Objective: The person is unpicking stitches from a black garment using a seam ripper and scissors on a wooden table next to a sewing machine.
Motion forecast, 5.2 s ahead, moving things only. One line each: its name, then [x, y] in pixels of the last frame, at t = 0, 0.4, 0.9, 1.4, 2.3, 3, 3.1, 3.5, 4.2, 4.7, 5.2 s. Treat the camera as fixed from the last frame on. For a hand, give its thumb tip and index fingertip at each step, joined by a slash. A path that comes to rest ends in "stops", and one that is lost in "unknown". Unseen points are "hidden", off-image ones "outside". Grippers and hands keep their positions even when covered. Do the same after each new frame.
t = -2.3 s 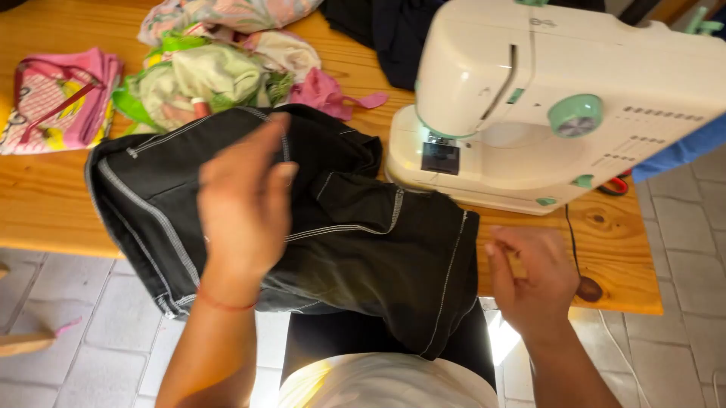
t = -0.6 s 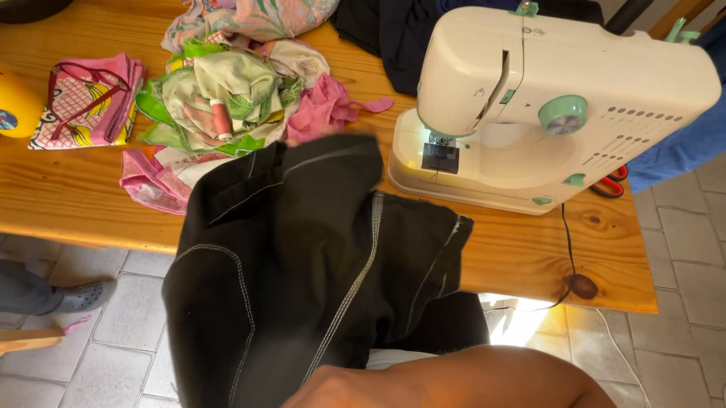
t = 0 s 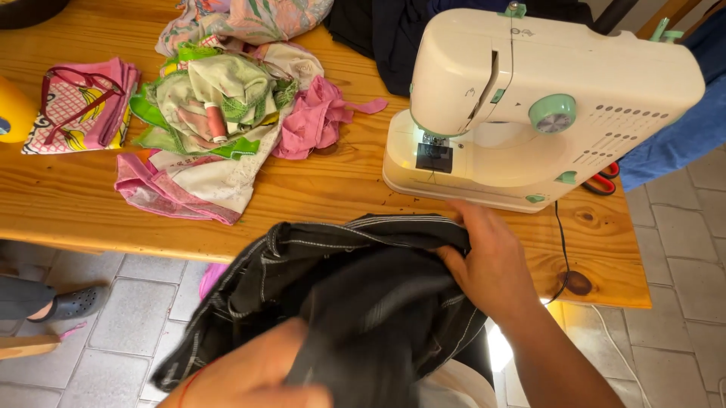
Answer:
black shorts with white stitching: [335, 300] [353, 297] [349, 304] [361, 303] [357, 294] [358, 292] [363, 297] [369, 296] [366, 291] stops
left hand: [336, 386]/[325, 391] [382, 310]/[389, 231] [399, 282]/[416, 271] [365, 242]/[351, 277] [416, 291]/[407, 283] [406, 283]/[407, 275] [379, 276]/[386, 268] [350, 323]/[374, 248] [409, 304]/[402, 243] [397, 298]/[410, 277] [389, 295]/[387, 251]
right hand: [439, 247]/[453, 201] [433, 284]/[418, 286] [433, 262]/[424, 269] [454, 264]/[444, 269] [427, 239]/[429, 259] [431, 240]/[426, 244] [451, 247]/[432, 265] [434, 287]/[410, 293] [469, 254]/[434, 243] [437, 246]/[433, 253] [453, 278]/[446, 304]

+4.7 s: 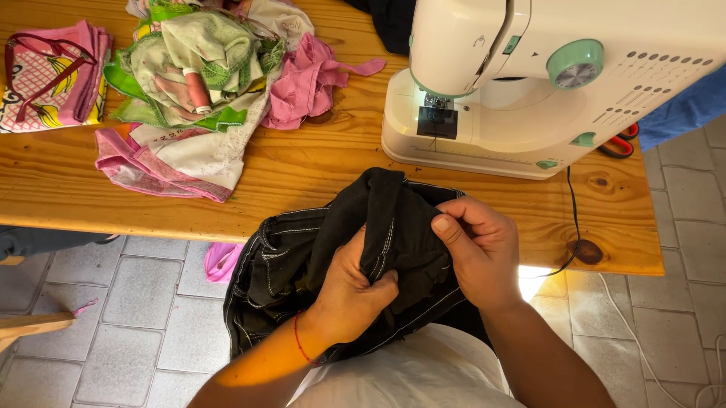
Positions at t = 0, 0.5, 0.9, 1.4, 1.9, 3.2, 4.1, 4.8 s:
black shorts with white stitching: [363, 261] [359, 260] [363, 259] [369, 253] [393, 265] [396, 260] [382, 268] [382, 264]
left hand: [393, 271]/[407, 249] [385, 269]/[382, 222] [387, 269]/[383, 215] [379, 267]/[338, 182] [304, 252]/[282, 208] [293, 219]/[309, 208] [389, 286]/[384, 217] [400, 263]/[397, 244]
right hand: [435, 216]/[431, 224] [453, 249]/[445, 276] [465, 234]/[454, 226] [494, 211]/[479, 216] [549, 212]/[545, 200] [537, 209]/[539, 197] [397, 211]/[408, 206] [406, 186]/[408, 210]

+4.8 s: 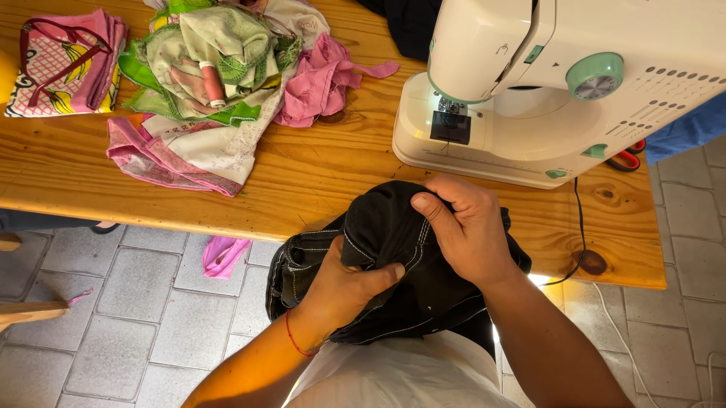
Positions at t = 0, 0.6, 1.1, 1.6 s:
left hand: [409, 266]/[406, 247] [384, 238]/[388, 219] [345, 235]/[354, 253] [330, 252]/[316, 209]
right hand: [420, 190]/[420, 213] [425, 190]/[424, 197] [434, 192]/[434, 196] [449, 188]/[451, 195]

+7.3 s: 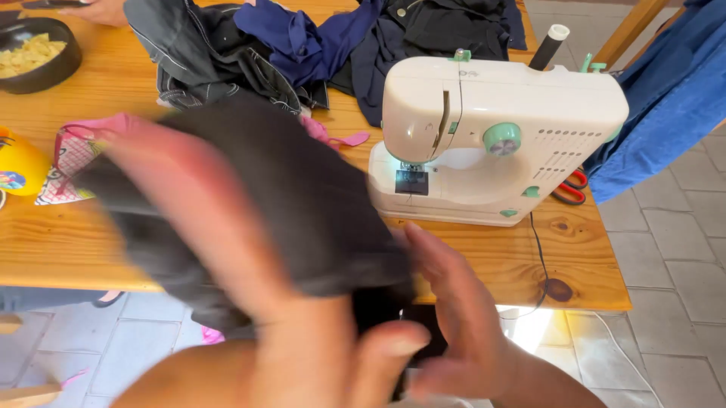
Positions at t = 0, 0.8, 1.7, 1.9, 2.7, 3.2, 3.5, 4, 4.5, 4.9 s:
plain black drawstring shorts: hidden [385, 279] [359, 329] [358, 307] [367, 293] [346, 263] [345, 251] [334, 243] [330, 252] [320, 233]
right hand: [440, 369]/[423, 243] [469, 215]/[456, 210] [383, 321]/[364, 303] [409, 313]/[380, 284] [490, 291]/[396, 257] [457, 268]/[479, 262] [424, 277]/[446, 265] [446, 269]/[473, 286] [407, 305]/[425, 295] [451, 262]/[481, 235]

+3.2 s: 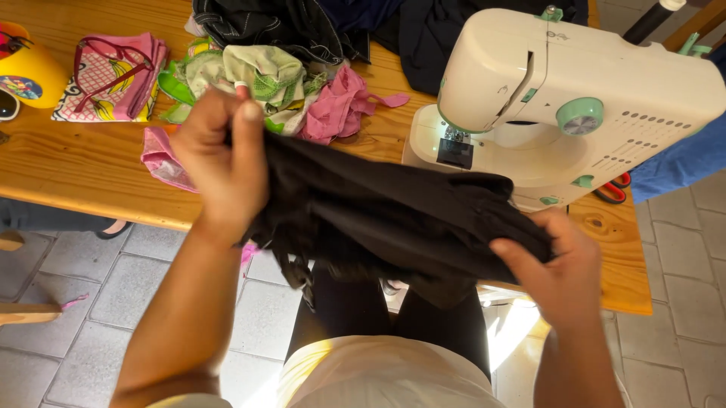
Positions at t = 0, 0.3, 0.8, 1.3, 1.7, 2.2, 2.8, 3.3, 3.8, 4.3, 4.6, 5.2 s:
plain black drawstring shorts: [386, 221] [380, 210] [369, 200] [362, 210] [353, 188] [341, 174] [333, 171] [324, 168] [325, 170] [329, 167] [329, 166] [324, 169]
left hand: [261, 109]/[259, 135] [363, 127]/[364, 108] [344, 204]/[357, 190] [354, 211]/[352, 215] [349, 227]/[361, 191] [398, 219]/[388, 224] [373, 228]/[396, 220] [445, 223]/[439, 199] [447, 219]/[449, 211] [448, 188]/[454, 192] [453, 191]/[460, 189] [446, 210]/[448, 211]
right hand: [494, 244]/[518, 242] [451, 250]/[476, 241] [483, 244]/[507, 266] [434, 275]/[453, 267] [487, 238]/[524, 215] [429, 267]/[422, 238] [466, 234]/[467, 213] [461, 251]/[447, 235] [467, 252]/[452, 241] [474, 256]/[457, 249] stops

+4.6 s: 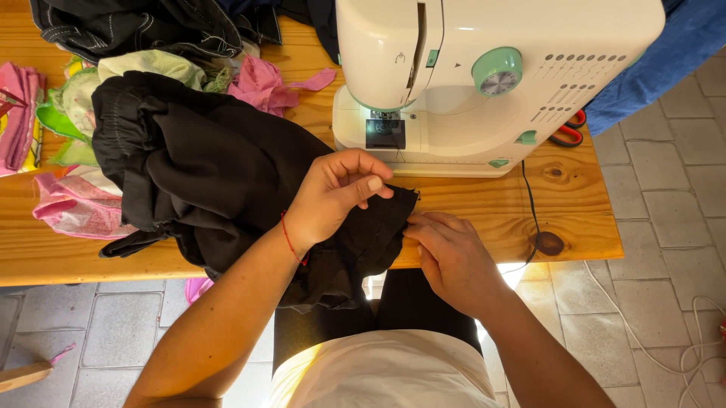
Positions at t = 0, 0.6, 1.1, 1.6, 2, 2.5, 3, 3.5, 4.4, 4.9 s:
red and black scissors: [567, 131] [567, 131] [567, 131] [567, 131] [567, 131] [559, 150] [592, 207] [479, 314] [390, 268] [462, 258]
left hand: [383, 180]/[390, 177] [387, 198]/[389, 198] [377, 207]/[373, 212] [361, 200]/[377, 189] [350, 214]/[348, 219] [363, 216]/[358, 223] [363, 218]/[359, 223] [364, 213]/[357, 221] [367, 224]/[359, 233] [341, 209]/[366, 167]
right hand: [423, 245]/[404, 237] [424, 247]/[405, 235] [423, 247]/[406, 235] [420, 250]/[404, 236] [593, 124]/[579, 130] [577, 156]/[575, 129] [601, 239]/[619, 215] [499, 339]/[462, 339] [405, 320]/[379, 295] [457, 321]/[436, 274]

